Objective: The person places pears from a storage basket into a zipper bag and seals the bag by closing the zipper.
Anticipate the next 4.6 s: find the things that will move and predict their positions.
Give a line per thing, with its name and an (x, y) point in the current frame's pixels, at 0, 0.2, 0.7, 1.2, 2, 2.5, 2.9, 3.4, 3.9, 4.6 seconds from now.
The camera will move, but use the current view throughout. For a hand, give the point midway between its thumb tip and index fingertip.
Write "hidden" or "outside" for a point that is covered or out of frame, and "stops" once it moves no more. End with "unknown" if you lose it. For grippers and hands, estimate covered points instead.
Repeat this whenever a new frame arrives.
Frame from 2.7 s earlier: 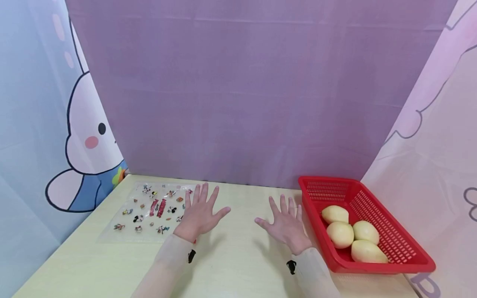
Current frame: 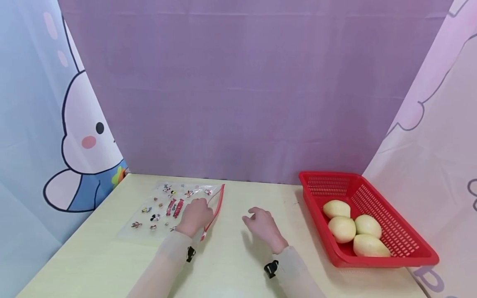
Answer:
clear printed zipper bag with red zip: (174, 211) (179, 213) (189, 213) (197, 212) (207, 206) (228, 207) stops
left hand: (206, 211) (210, 212) (219, 212) (226, 211) (232, 201) (227, 187) (222, 181) (216, 183) (220, 184) (224, 183)
right hand: (245, 214) (242, 214) (236, 217) (236, 214) (246, 207) (256, 198) (264, 196) (274, 193) stops

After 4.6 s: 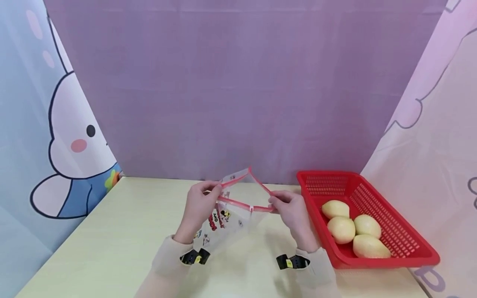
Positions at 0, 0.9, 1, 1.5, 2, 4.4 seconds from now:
right hand: (269, 195) (279, 201) (282, 202) (310, 200) (325, 199) (352, 241)

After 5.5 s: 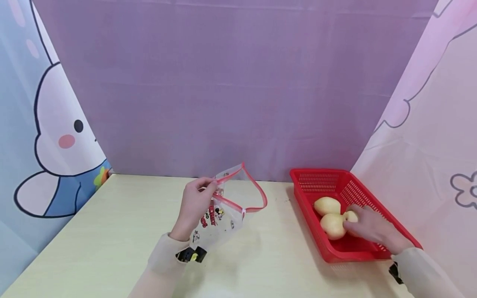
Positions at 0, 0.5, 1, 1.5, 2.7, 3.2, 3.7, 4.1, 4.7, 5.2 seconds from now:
pale yellow pear: (353, 219) (346, 211) (336, 202) (324, 193) (289, 180) (272, 183) (260, 188) (253, 192) (247, 194) (245, 195)
right hand: (343, 220) (336, 211) (325, 200) (316, 187) (282, 175) (264, 179) (251, 183) (243, 189) (236, 191) (235, 192)

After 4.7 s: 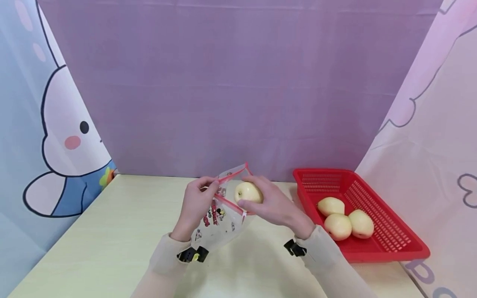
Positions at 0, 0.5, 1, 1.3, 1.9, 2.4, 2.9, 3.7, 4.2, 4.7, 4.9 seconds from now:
pale yellow pear: (248, 195) (246, 195) (244, 196) (214, 224) (201, 232) stops
right hand: (238, 191) (237, 192) (236, 192) (240, 190) (253, 187) (272, 185) (293, 184) (313, 182) (325, 183) (330, 198) (329, 204)

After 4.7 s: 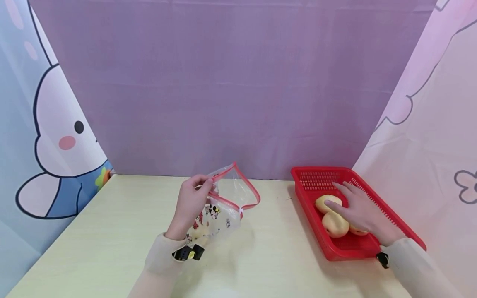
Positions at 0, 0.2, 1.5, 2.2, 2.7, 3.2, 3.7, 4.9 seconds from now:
pale yellow pear: (335, 225) (335, 225) (334, 226) (340, 236) (346, 232) (345, 221) (341, 208) (313, 183)
right hand: (328, 196) (326, 202) (328, 227) (329, 239) (334, 232) (332, 222) (330, 209) (303, 179)

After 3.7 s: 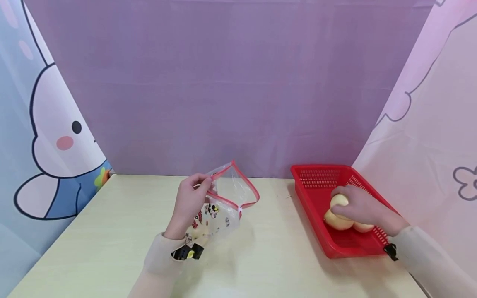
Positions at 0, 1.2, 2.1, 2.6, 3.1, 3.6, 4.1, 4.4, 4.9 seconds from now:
pale yellow pear: (341, 206) (312, 182) (277, 177) (262, 181) (248, 186) (240, 191) (225, 228) (217, 229) (216, 229)
right hand: (330, 207) (302, 178) (267, 174) (252, 177) (236, 182) (229, 187) (231, 185) (242, 182) (258, 178)

